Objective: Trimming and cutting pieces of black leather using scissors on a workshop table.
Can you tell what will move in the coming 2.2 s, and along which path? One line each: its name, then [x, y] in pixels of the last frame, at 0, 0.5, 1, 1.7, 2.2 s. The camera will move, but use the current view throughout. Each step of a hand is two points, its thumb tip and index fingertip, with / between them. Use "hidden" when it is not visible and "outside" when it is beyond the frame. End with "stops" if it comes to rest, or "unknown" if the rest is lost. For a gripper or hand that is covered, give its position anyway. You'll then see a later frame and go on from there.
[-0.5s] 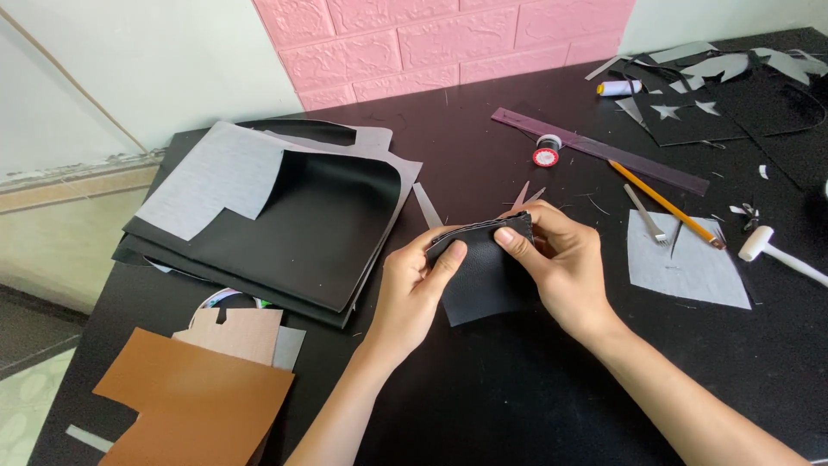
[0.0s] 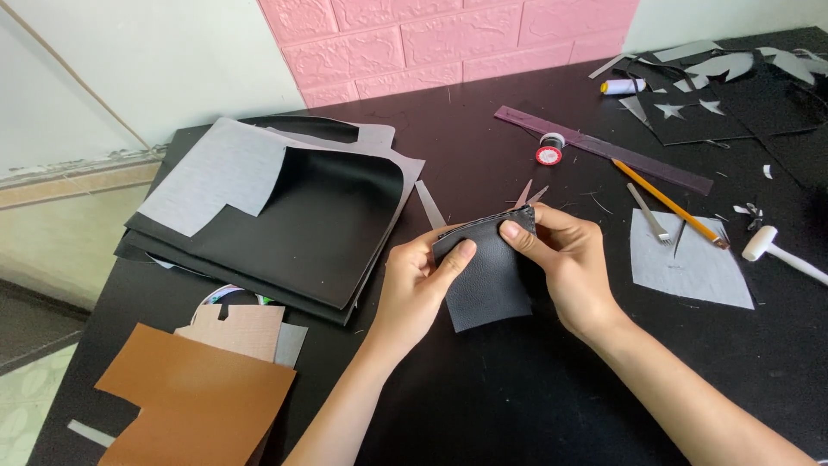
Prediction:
plain black leather rectangle: [488, 277] [489, 274] [468, 268] [376, 226] [371, 225]
black leather rectangle with stitched edges: hidden [533, 266] [513, 265] [504, 254] [430, 366]
left hand: [479, 246]/[486, 239] [445, 228]/[455, 258] [435, 231]/[452, 249] [339, 204]/[364, 197] [314, 202]/[323, 244]
right hand: [500, 220]/[496, 232] [498, 216]/[491, 217] [505, 214]/[488, 220] [522, 217]/[514, 218] [500, 233]/[515, 238]

